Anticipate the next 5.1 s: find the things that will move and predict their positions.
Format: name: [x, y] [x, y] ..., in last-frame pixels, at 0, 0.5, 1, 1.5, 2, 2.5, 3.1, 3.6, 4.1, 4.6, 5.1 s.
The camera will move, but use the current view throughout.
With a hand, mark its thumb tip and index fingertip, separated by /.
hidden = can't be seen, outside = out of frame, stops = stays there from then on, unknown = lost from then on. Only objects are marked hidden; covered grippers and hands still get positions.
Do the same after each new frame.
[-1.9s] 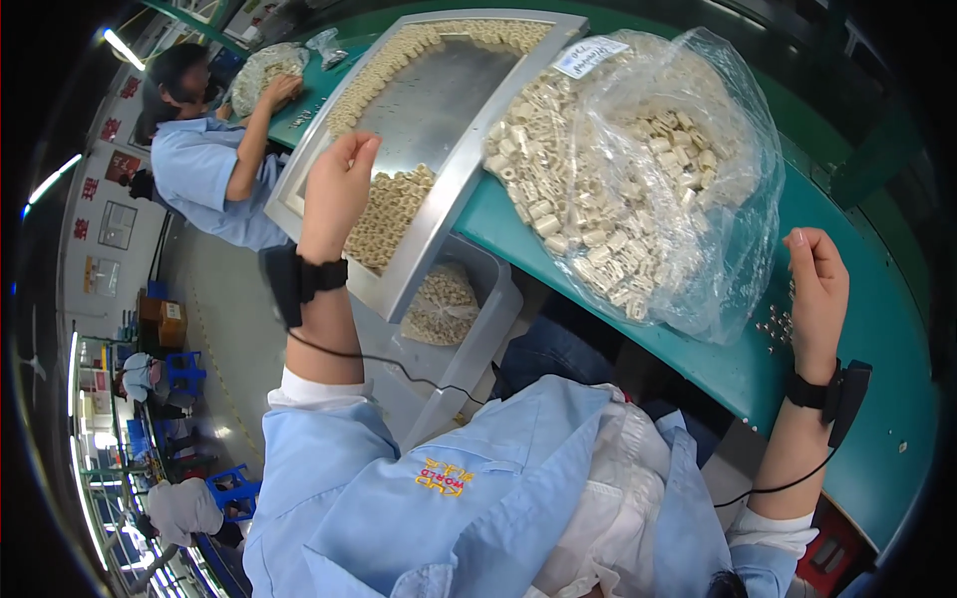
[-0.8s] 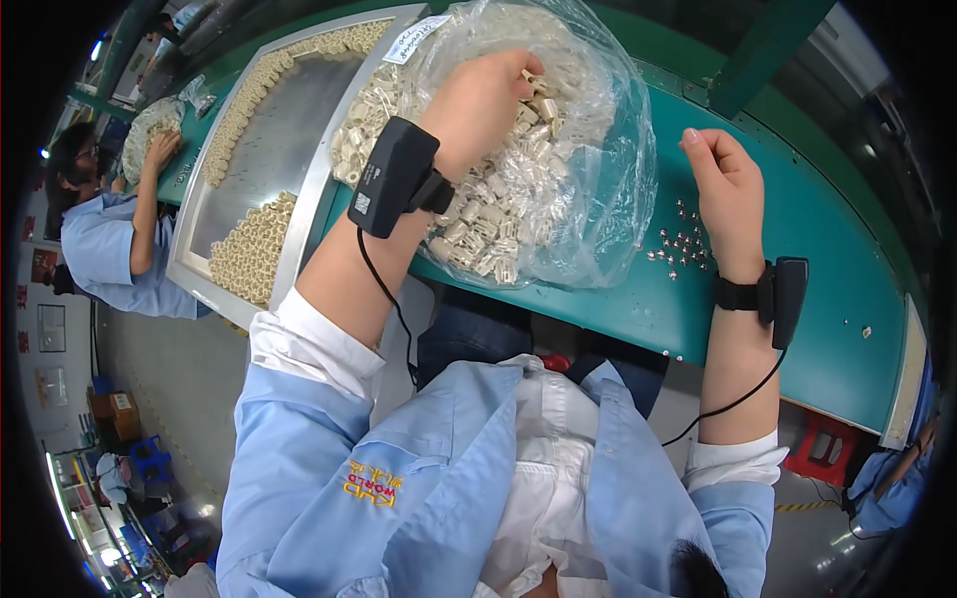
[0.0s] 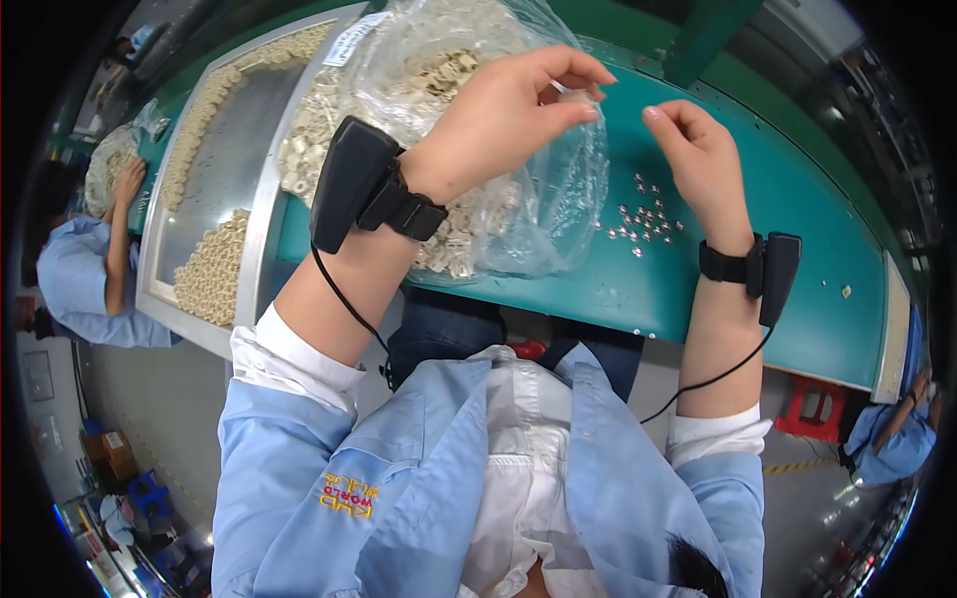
cream plastic socket housing: [576, 100] [583, 120] [592, 128] [594, 128] [594, 126] [594, 132] [594, 110] [612, 138] [607, 147] [602, 142] [586, 102]
small round metal contact: [597, 226] [597, 226] [597, 246] [598, 267] [597, 257] [615, 196] [632, 119] hidden hidden hidden hidden
left hand: [579, 109]/[593, 81] [586, 136]/[594, 117] [598, 139]/[602, 123] [602, 135]/[606, 120] [601, 138]/[605, 122] [603, 143]/[607, 125] [601, 122]/[608, 110] [612, 138]/[617, 124] [601, 145]/[608, 126] [601, 153]/[615, 116] [587, 115]/[597, 84]
right hand: [649, 113]/[650, 124] [623, 183]/[623, 173] [615, 225]/[619, 219] [613, 286]/[613, 264] [596, 323]/[609, 266] [596, 339]/[598, 315] [640, 123]/[632, 113] [634, 132]/[624, 105] [630, 143]/[601, 115] [634, 130]/[607, 107] [638, 109]/[617, 116]

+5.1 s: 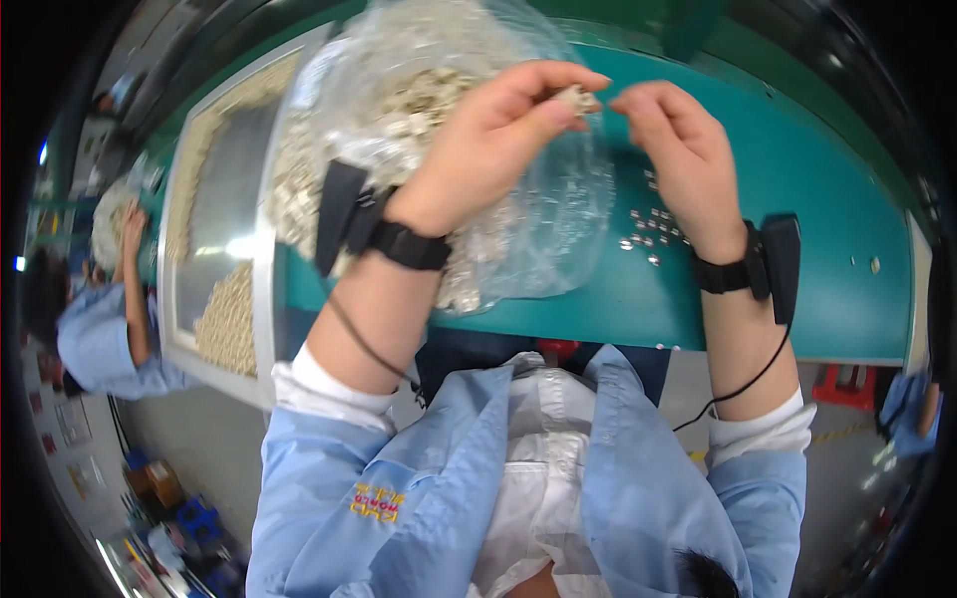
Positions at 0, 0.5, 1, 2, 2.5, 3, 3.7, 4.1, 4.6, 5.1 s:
cream plastic socket housing: [576, 102] [271, 214] hidden hidden [226, 270] hidden hidden hidden hidden hidden
left hand: [578, 117]/[585, 79] [280, 220]/[260, 201] [215, 276]/[211, 273] [207, 245]/[204, 241] [223, 282]/[227, 269] [228, 276]/[226, 273] [218, 286]/[219, 293] [203, 281]/[206, 282] [473, 138]/[465, 120] [489, 107]/[488, 86]
right hand: [634, 99]/[613, 108] [632, 117]/[624, 124] [626, 120]/[626, 129] [632, 118]/[629, 125] [627, 121]/[624, 129] [628, 120]/[625, 127] [626, 123]/[624, 129] [629, 121]/[627, 127] [632, 109]/[633, 119] [632, 105]/[632, 115]

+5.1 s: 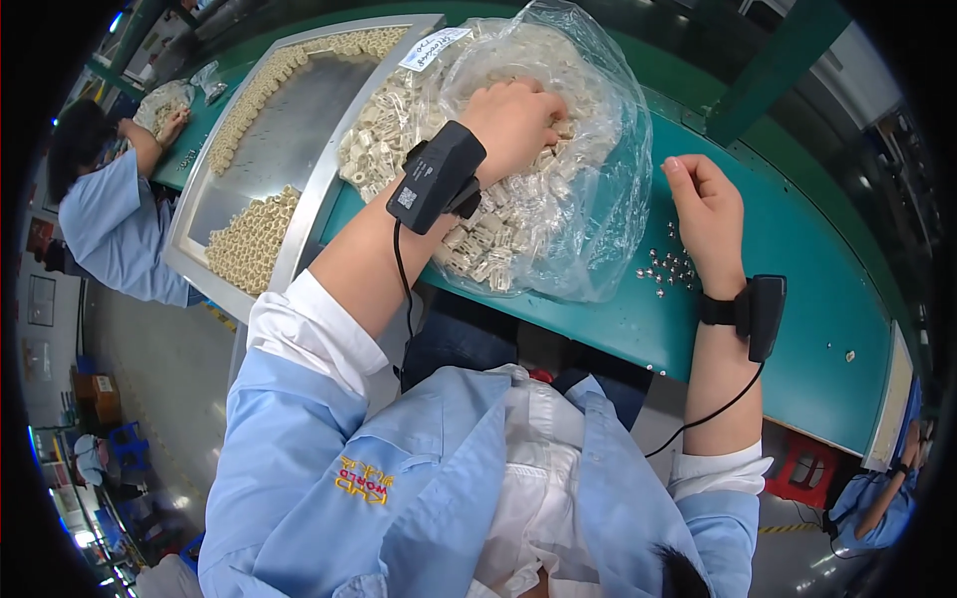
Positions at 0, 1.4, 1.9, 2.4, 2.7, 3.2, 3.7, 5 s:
cream plastic socket housing: hidden [652, 178] [650, 186] [654, 192] [655, 194] [657, 199] [665, 191] [658, 202]
small round metal contact: hidden [702, 277] [703, 274] [701, 261] [699, 252] [694, 253] hidden hidden
left hand: [549, 133]/[553, 115] [649, 188]/[654, 175] [647, 195]/[654, 182] [652, 200]/[657, 188] [658, 203]/[659, 192] [659, 207]/[660, 195] [665, 200]/[672, 188] [660, 209]/[667, 202]
right hand: [671, 163]/[668, 172] [679, 173]/[676, 162] [714, 279]/[715, 270] [711, 271]/[708, 264] [708, 259]/[704, 249] [701, 262]/[701, 251] [720, 222]/[711, 215] [670, 207]/[667, 193]

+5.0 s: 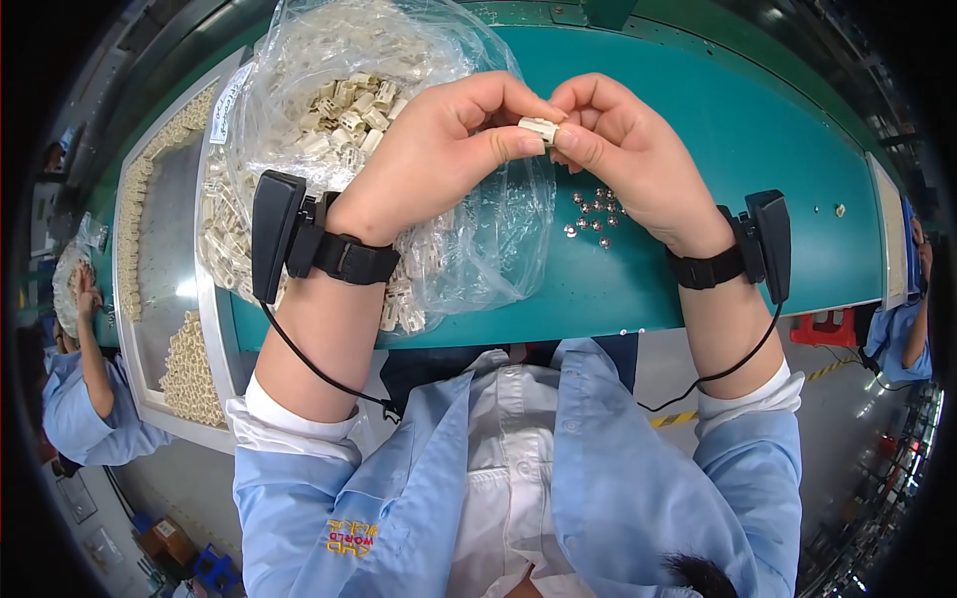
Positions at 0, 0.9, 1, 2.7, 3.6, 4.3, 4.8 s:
cream plastic socket housing: hidden hidden hidden hidden hidden [462, 87] [527, 93]
left hand: [543, 140]/[551, 124] [527, 138]/[539, 99] [528, 139]/[537, 100] [180, 311]/[179, 311] [388, 112]/[379, 88] [462, 92]/[457, 80] [527, 99]/[530, 91]
right hand: [556, 131]/[547, 111] [567, 144]/[563, 123] [565, 147]/[564, 123] [559, 125]/[567, 127] [589, 79]/[596, 87] [588, 102]/[596, 103] [595, 155]/[604, 146]

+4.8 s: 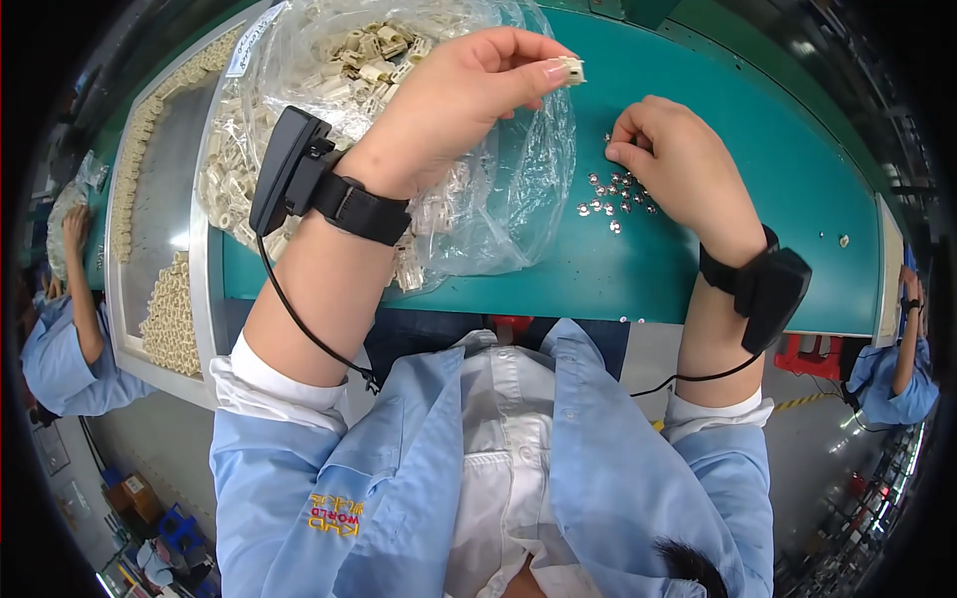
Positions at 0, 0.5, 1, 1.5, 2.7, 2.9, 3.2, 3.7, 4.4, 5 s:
cream plastic socket housing: [568, 70] [587, 86] [604, 93] [575, 57] [602, 95] [591, 89] [590, 98] [591, 103] [593, 111] [597, 129]
small round metal contact: hidden hidden [628, 126] [608, 106] [623, 110] [629, 132] [612, 147] [610, 157] hidden hidden
left hand: [569, 76]/[570, 71] [585, 90]/[586, 84] [586, 85]/[609, 84] [540, 49]/[576, 55] [578, 86]/[603, 84] [569, 82]/[589, 80] [574, 93]/[585, 88] unknown
right hand: [622, 148]/[632, 141] [638, 146]/[652, 145] [632, 125]/[645, 132] [622, 114]/[624, 102] [643, 132]/[629, 111] [633, 139]/[627, 124] [629, 158]/[625, 150] [625, 159]/[611, 150] [618, 168]/[614, 162] [624, 133]/[619, 128]

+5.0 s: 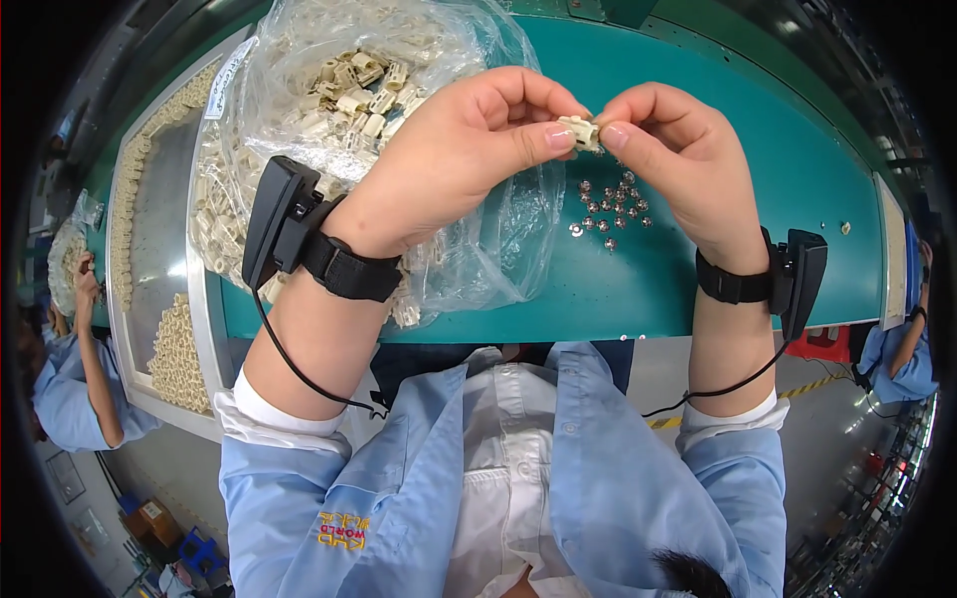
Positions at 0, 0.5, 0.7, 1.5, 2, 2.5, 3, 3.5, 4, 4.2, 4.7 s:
cream plastic socket housing: [580, 133] [574, 136] [570, 132] [571, 131] [558, 121] [556, 123] [564, 117] [562, 117] [567, 118] [568, 126] [572, 141]
left hand: [573, 133]/[582, 118] [572, 135]/[578, 121] [566, 133]/[572, 122] [569, 127]/[573, 118] [546, 89]/[567, 103] [549, 89]/[566, 113] [550, 88]/[573, 109] [544, 87]/[573, 105] [550, 98]/[574, 99] [558, 122]/[566, 105] [570, 159]/[572, 134]
right hand: [608, 134]/[603, 129] [596, 140]/[601, 135] [587, 140]/[591, 129] [587, 135]/[590, 128] [574, 126]/[584, 120] [571, 128]/[589, 123] [575, 123]/[567, 141] [588, 114]/[577, 130] [585, 123]/[566, 135] [595, 127]/[564, 131] [609, 129]/[571, 114]

